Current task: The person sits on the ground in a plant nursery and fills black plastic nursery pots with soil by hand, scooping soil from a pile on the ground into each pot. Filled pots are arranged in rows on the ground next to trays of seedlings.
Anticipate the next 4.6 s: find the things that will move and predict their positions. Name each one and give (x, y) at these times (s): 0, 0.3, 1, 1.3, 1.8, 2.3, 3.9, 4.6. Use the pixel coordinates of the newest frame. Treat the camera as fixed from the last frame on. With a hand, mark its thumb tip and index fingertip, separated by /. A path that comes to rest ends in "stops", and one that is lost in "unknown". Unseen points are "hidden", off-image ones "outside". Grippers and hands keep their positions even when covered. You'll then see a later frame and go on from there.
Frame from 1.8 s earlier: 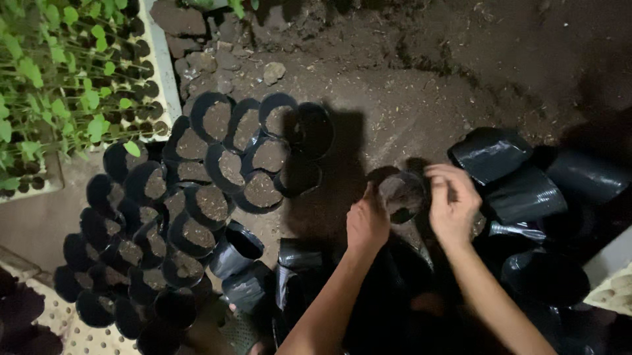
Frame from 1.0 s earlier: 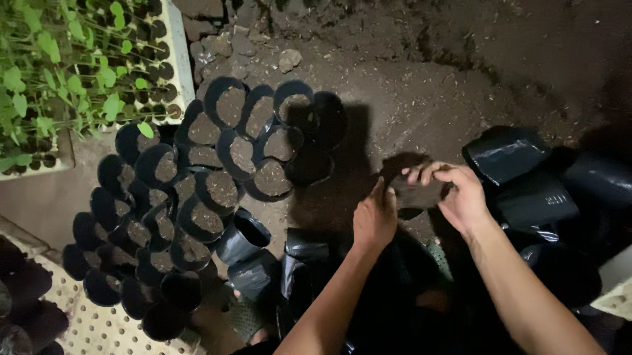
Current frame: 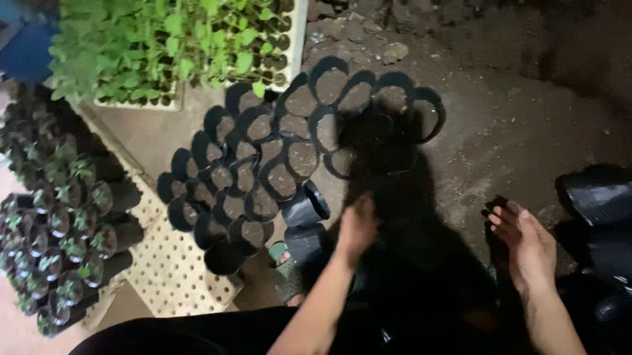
black plastic nursery pot: (380, 197) (321, 184) (323, 177) stops
black plastic nursery pot: (305, 205) (305, 205) (380, 224) (433, 220) (400, 180) (383, 173) (432, 223) (476, 207)
left hand: (370, 197)/(373, 189) (308, 194)/(327, 192) (376, 226)/(359, 237) (422, 226)/(418, 220) (407, 209)/(417, 201) (392, 198)/(402, 190) (421, 232)/(425, 225) (450, 219)/(461, 191)
right hand: (522, 208)/(507, 200) (508, 209)/(493, 206) (407, 253)/(400, 237) (493, 255)/(460, 215) (435, 256)/(427, 227) (386, 283)/(373, 266) (482, 216)/(472, 192) (579, 171)/(558, 176)

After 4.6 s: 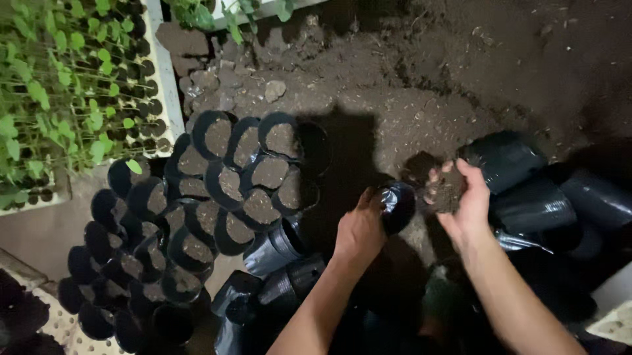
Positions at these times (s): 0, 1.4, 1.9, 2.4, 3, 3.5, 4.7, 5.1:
black plastic nursery pot: (394, 206) (398, 205) (398, 205) (394, 205) (353, 224) (212, 273) (225, 259) (225, 259)
stack of black plastic pots: (274, 248) (274, 248) (274, 248) (274, 248) (274, 248) (274, 248) (335, 228) (404, 201)
ribbed black plastic pot: (290, 283) (290, 283) (290, 283) (290, 283) (290, 283) (290, 283) (296, 289) (316, 264)
left hand: (375, 225)/(376, 196) (379, 219)/(379, 195) (381, 213)/(379, 195) (381, 210)/(361, 192) (347, 225)/(346, 208) (221, 289)/(226, 272) (286, 308)/(276, 262) (313, 277)/(297, 229)
right hand: (454, 156)/(441, 164) (384, 141)/(397, 100) (446, 148)/(426, 144) (426, 182)/(424, 174) (418, 212)/(434, 188) (406, 214)/(411, 195) (356, 218)/(355, 214) (429, 192)/(430, 201)

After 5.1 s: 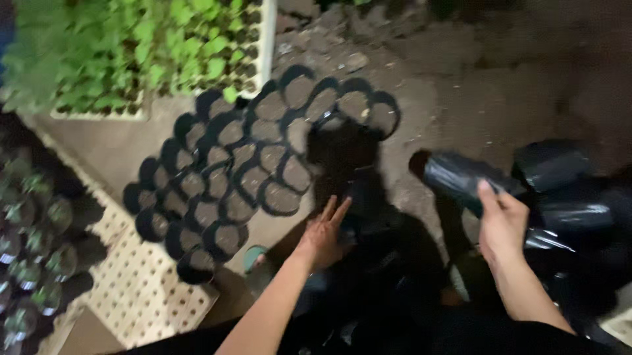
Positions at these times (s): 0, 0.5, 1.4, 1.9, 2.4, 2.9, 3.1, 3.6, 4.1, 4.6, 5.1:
black plastic nursery pot: hidden hidden (424, 250) (454, 219) (458, 219) (454, 220) (451, 219) (456, 217) (446, 219) (293, 225) (262, 217)
stack of black plastic pots: (462, 178) (421, 170) stops
ribbed black plastic pot: (360, 225) (357, 190) stops
left hand: (349, 241)/(344, 195) (456, 233)/(431, 189) (400, 235)/(399, 233) (428, 216)/(422, 213) (437, 215)/(432, 215) (436, 223)/(428, 211) (435, 227)/(425, 212) (439, 221)/(426, 213) (429, 219)/(422, 208) (275, 225)/(289, 229) (241, 224)/(263, 228)
right hand: (477, 186)/(476, 194) (446, 245)/(458, 235) (436, 189)/(440, 162) (466, 167)/(478, 140) (520, 179)/(495, 182) (484, 191)/(494, 184) (476, 193)/(481, 199) (480, 211)/(478, 199) (472, 212)/(473, 208) (463, 222)/(451, 221) (422, 202)/(447, 173)

